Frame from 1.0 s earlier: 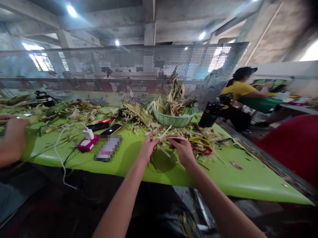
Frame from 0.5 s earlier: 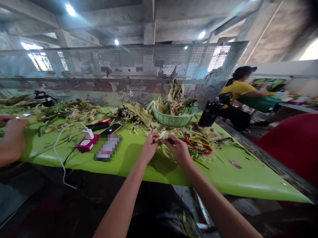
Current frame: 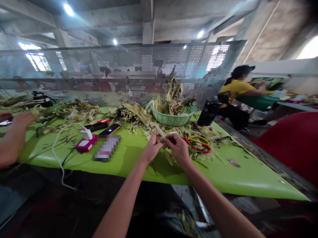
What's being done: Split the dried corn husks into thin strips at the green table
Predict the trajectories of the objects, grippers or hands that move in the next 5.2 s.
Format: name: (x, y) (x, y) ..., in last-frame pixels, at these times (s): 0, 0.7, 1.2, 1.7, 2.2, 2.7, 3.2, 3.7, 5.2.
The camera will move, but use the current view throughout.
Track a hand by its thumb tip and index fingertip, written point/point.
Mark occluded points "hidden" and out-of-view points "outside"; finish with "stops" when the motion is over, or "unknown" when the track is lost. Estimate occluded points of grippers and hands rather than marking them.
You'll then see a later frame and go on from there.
left hand: (165, 143)/(163, 137) (161, 138)/(160, 138) (163, 141)/(161, 138) (158, 142)/(158, 137) (161, 139)/(161, 138) (159, 139)/(163, 138) (159, 140)/(160, 139) (164, 143)/(164, 140) (158, 145)/(155, 141)
right hand: (164, 139)/(166, 140) (169, 135)/(164, 137) (163, 141)/(162, 139) (164, 139)/(163, 138) (166, 140)/(166, 139) (165, 140)/(164, 140) (166, 140)/(165, 138) (165, 142)/(163, 139) (172, 134)/(171, 138)

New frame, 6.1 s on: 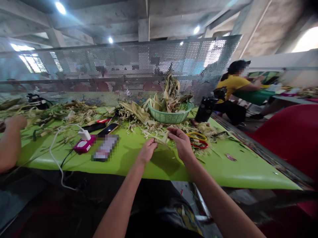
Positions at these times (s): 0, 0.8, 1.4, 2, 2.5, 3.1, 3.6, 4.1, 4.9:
dried corn husk piece: (162, 139) (159, 139) (156, 137) (153, 139) (162, 141) (161, 142) (165, 148) (159, 142) (161, 142)
left hand: (158, 144)/(159, 146) (156, 142)/(156, 145) (153, 139)/(155, 140) (151, 138)/(152, 139) (162, 147)/(166, 149) (162, 143)/(164, 143) (168, 152)/(166, 154) (160, 141)/(163, 143) (162, 141)/(163, 146)
right hand: (170, 133)/(169, 129) (164, 135)/(165, 140) (161, 138)/(161, 144) (161, 141)/(162, 145) (164, 137)/(166, 139) (166, 134)/(171, 137) (161, 138)/(164, 139) (167, 133)/(168, 135) (164, 134)/(165, 138)

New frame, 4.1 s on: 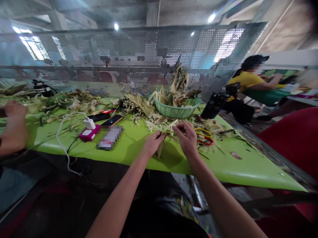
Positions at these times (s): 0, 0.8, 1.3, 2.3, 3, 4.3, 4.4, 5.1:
dried corn husk piece: (165, 136) (167, 136) (160, 135) (160, 132) (159, 131) (167, 136) stops
left hand: (166, 135)/(169, 137) (169, 135)/(168, 140) (162, 132)/(162, 134) (160, 131)/(157, 129) (158, 130)/(157, 130) (169, 138)/(170, 138) (170, 139)/(172, 139) (168, 139)/(169, 140)
right hand: (174, 127)/(175, 129) (171, 128)/(171, 132) (165, 133)/(165, 136) (163, 134)/(166, 139) (169, 130)/(166, 129) (169, 132)/(169, 133) (169, 132)/(170, 135) (168, 133)/(171, 126)

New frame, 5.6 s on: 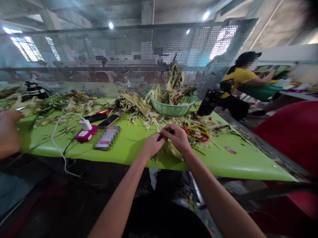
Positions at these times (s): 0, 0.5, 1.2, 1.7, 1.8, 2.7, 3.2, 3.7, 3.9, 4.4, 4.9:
dried corn husk piece: (166, 140) (169, 145) (160, 133) (165, 138) (165, 138) (157, 132) (156, 130) (156, 129) (157, 129) (159, 131) (155, 131)
left hand: (166, 138)/(166, 139) (169, 143)/(167, 147) (159, 129)/(162, 129) (166, 136)/(169, 138) (167, 137)/(169, 139) (156, 127)/(155, 131) (154, 127)/(154, 128) (155, 127)/(154, 128) (155, 127)/(154, 129) (160, 130)/(157, 133) (154, 127)/(152, 128)

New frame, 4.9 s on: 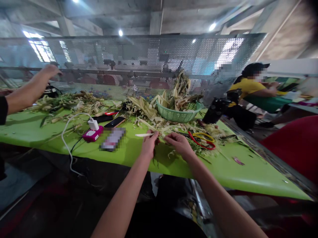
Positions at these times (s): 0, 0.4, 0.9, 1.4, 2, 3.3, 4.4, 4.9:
left hand: (160, 132)/(157, 133) (164, 134)/(163, 135) (169, 138)/(168, 142) (169, 137)/(170, 140) unknown
right hand: (165, 137)/(166, 140) (169, 133)/(167, 134) (168, 135)/(167, 134) (170, 132)/(170, 133) (162, 139)/(159, 133) (164, 141)/(162, 133) (173, 134)/(171, 128) (166, 140)/(167, 136)

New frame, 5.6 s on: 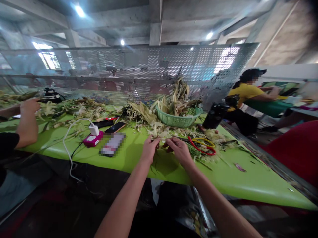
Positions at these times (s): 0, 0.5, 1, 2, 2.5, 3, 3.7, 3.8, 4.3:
left hand: (162, 138)/(160, 138) (160, 139)/(159, 138) (165, 145)/(166, 144) (167, 144)/(167, 145) (167, 144)/(162, 143) unknown
right hand: (166, 140)/(165, 145) (166, 142)/(165, 140) (165, 142)/(164, 141) (177, 136)/(176, 137) (168, 143)/(168, 144) stops

